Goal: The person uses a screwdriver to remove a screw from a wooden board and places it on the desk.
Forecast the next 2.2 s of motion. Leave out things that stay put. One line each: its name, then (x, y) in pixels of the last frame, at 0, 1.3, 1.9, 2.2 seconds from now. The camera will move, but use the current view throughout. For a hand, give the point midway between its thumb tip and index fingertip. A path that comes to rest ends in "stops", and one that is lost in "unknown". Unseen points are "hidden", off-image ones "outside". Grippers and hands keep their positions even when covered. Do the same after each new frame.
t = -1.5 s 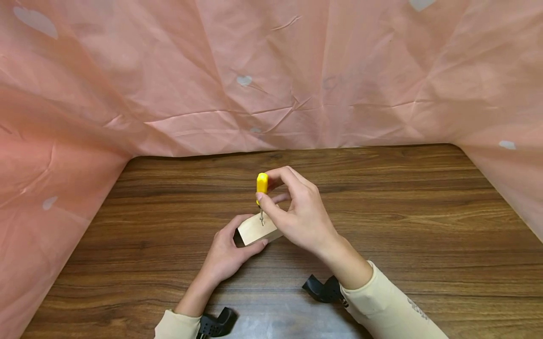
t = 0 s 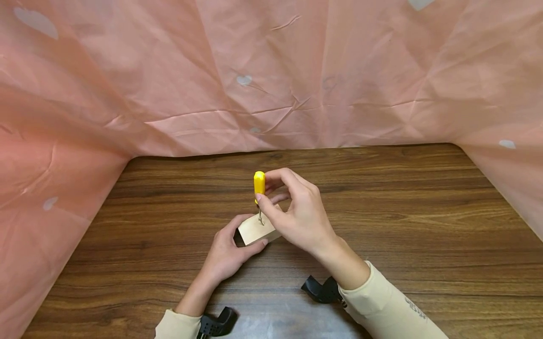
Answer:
yellow-handled screwdriver: (260, 192) (360, 226) stops
right hand: (262, 191) (359, 215) (345, 205) (275, 220)

